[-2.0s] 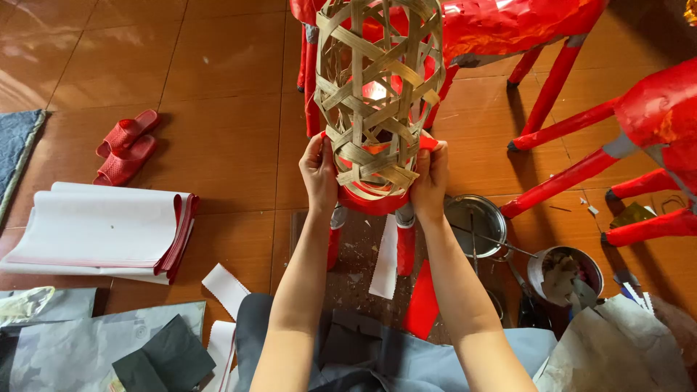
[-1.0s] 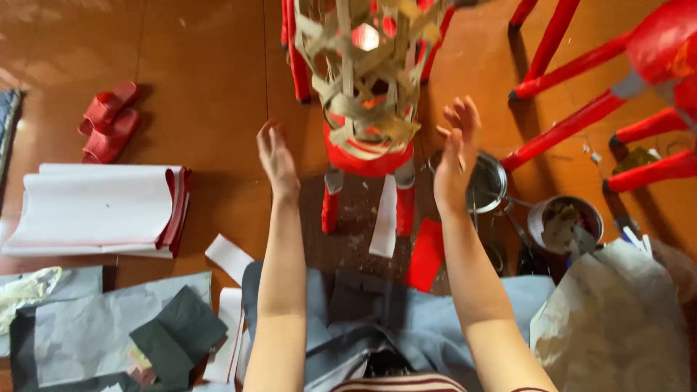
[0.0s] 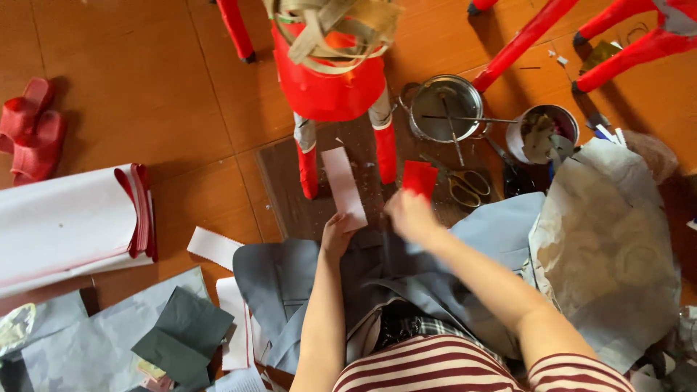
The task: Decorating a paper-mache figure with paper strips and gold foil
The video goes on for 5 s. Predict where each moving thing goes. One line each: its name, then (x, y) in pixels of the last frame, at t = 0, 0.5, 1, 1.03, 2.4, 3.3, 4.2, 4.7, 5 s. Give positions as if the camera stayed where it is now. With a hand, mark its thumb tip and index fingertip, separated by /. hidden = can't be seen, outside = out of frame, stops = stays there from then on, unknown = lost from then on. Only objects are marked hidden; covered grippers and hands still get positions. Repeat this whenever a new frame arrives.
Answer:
red paper strip with white back: (344, 188) (354, 186) (353, 185) (353, 184) (316, 183) (313, 180) (353, 217) (410, 302) (384, 153)
thin glue brush: (452, 131) (437, 130) (429, 144) (430, 143) (379, 229) (338, 173) (451, 141) (457, 135) (457, 135)
left hand: (349, 212)/(351, 210) (349, 214)/(348, 210) (352, 212)/(349, 205) (350, 212)/(349, 206) (355, 218)/(349, 216) (344, 212)/(346, 210) (345, 192)/(343, 193) (378, 191)/(372, 193) (301, 168)/(291, 151)
right hand: (393, 211)/(393, 208) (450, 154)/(447, 145) (441, 170)/(431, 165) (441, 170)/(431, 164) (407, 243)/(396, 238) (361, 190)/(348, 182) (469, 175)/(462, 161) (383, 185)/(380, 186) (432, 61)/(441, 70)

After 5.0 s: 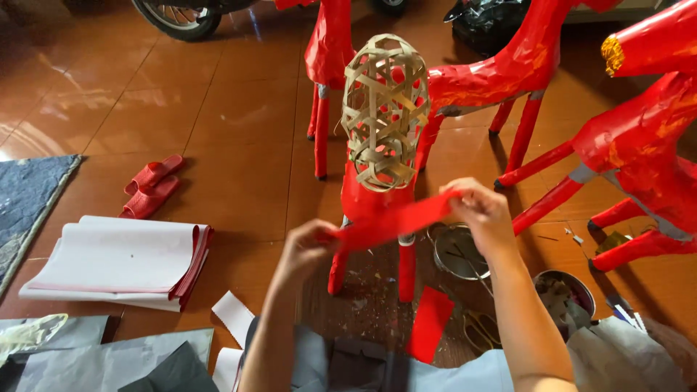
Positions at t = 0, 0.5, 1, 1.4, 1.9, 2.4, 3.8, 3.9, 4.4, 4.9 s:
red paper-mache horse with woven bamboo head: (380, 163) (380, 163) (380, 163) (380, 163) (380, 163) (380, 163) (373, 189) (374, 191) stops
red paper strip with white back: (394, 221) (377, 152) (381, 157) (381, 159) (383, 163) (382, 158) hidden hidden hidden hidden
left hand: (341, 247)/(339, 233) (342, 145)/(347, 140) (349, 139)/(350, 138) (347, 145)/(346, 139) (347, 140)/(354, 155) (354, 134)/(360, 136) (350, 248)/(338, 237) (349, 247)/(338, 236) (354, 252)/(339, 234) (251, 297)/(247, 290)
right hand: (441, 197)/(445, 204) (414, 139)/(406, 144) (403, 142)/(402, 143) (397, 142)/(411, 138) (414, 143)/(405, 143) (415, 132)/(404, 134) (398, 271)/(397, 242) (403, 267)/(396, 240) (402, 268)/(404, 239) (425, 328)/(425, 327)

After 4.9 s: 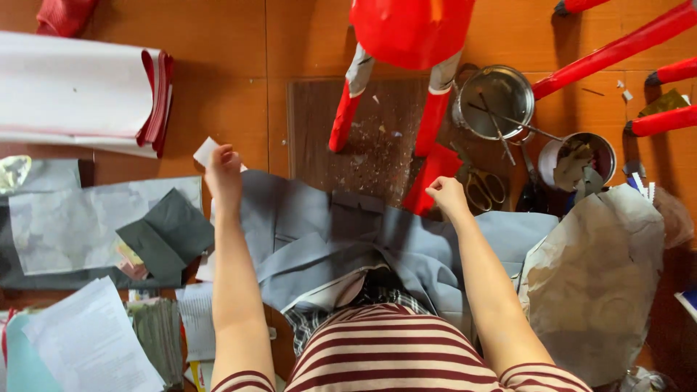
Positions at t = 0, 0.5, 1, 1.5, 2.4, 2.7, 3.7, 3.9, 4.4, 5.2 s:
yellow-handled scissors: (479, 182) (479, 182) (479, 182) (479, 182) (479, 182) (467, 175) (426, 256) (426, 257) (424, 260) (429, 207)
bunch of white-backed red paper strips: (212, 156) (212, 156) (212, 156) (223, 172) (389, 205) (390, 199) (357, 207) (357, 206) (361, 206) (370, 200)
left hand: (235, 155)/(230, 147) (186, 208)/(178, 206) (202, 174)/(195, 165) (201, 164)/(193, 154) (372, 180)/(375, 155) (378, 175)/(386, 149) (355, 189)/(366, 159) (355, 190)/(365, 161) (355, 198)/(366, 174) (365, 194)/(370, 179)
right hand: (428, 191)/(428, 190) (414, 204)/(418, 201) (418, 206)/(426, 204) (407, 206)/(416, 201) (473, 189)/(480, 173) (466, 193)/(474, 172) (447, 290)/(410, 251) (448, 295)/(412, 255) (450, 277)/(401, 255) (395, 238)/(420, 189)

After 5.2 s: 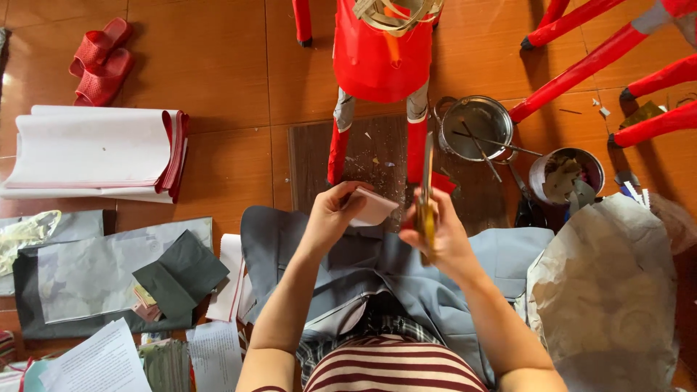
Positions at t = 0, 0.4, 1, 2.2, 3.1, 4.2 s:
thin glue brush: (481, 151) (481, 151) (481, 151) (481, 151) (481, 151) (460, 150)
yellow-handled scissors: (427, 207) (405, 215) (416, 237) (460, 191) (489, 204) (489, 204)
bunch of white-backed red paper strips: (371, 207) (373, 200) (342, 209) (337, 192) (384, 184) (371, 180)
left hand: (367, 202)/(370, 188) (344, 199)/(365, 209) (348, 179)/(356, 186) (348, 178)/(340, 149) (376, 208)/(374, 203) (362, 198)/(365, 197)
right hand: (398, 239)/(417, 191) (386, 205)/(402, 186) (423, 260)/(393, 228) (468, 204)/(470, 190) (425, 155)/(425, 129) (464, 181)/(460, 172)

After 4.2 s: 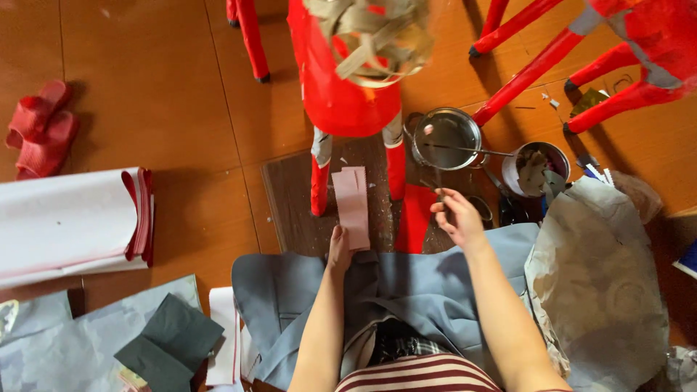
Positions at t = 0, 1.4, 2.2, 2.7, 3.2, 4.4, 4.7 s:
red paper-mache horse with woven bamboo head: (352, 76) (352, 76) (352, 76) (352, 76) (352, 76) (342, 40) (339, 54)
thin glue brush: (437, 169) (382, 260) (351, 191) (402, 201) (453, 174) hidden hidden
bunch of white-backed red paper strips: (352, 207) (347, 200) (352, 203) (352, 208) (366, 213) stops
red paper strip with white back: hidden (349, 208) (349, 212) (350, 213) (366, 215) outside outside
left hand: (346, 226)/(349, 225) (347, 229)/(352, 229) (353, 232)/(353, 236) (349, 229)/(350, 228) (351, 215)/(360, 217) outside outside
right hand: (445, 197)/(439, 189) (409, 285)/(399, 273) (361, 202)/(363, 210) (422, 229)/(418, 218) (400, 218)/(390, 199) outside outside

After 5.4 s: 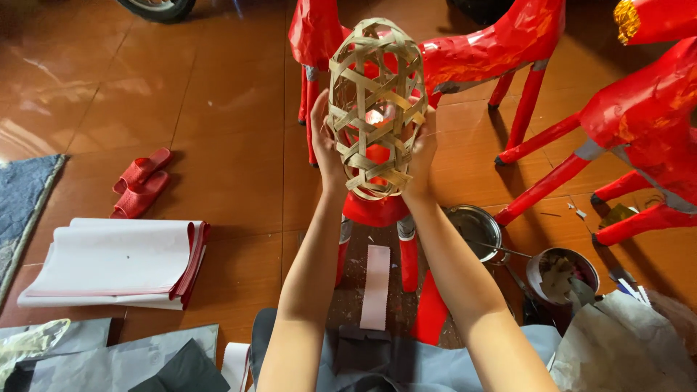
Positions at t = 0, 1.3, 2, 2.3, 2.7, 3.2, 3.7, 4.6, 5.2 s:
red paper-mache horse with woven bamboo head: (377, 163) (379, 178) stops
thin glue brush: hidden hidden (460, 258) (450, 254) (466, 282) (372, 271) (400, 338) (472, 252) (472, 252)
bunch of white-backed red paper strips: (376, 286) (376, 286) (376, 286) (381, 262) (352, 257) (354, 268) (356, 259) (365, 270) (364, 291)
left hand: (351, 121)/(324, 90) (318, 138)/(337, 123) (375, 307)/(357, 302) (365, 304)/(361, 304) (368, 303)/(368, 295) (368, 308)/(364, 308) (364, 299)/(370, 299) (363, 284)/(368, 283) (365, 284)/(369, 283)
right hand: (398, 118)/(418, 106) (427, 140)/(419, 125) (469, 280)/(471, 276) (457, 280)/(446, 282) (480, 309)/(468, 304) (390, 289)/(384, 281) (420, 353)/(415, 349) (358, 384)/(358, 379) outside

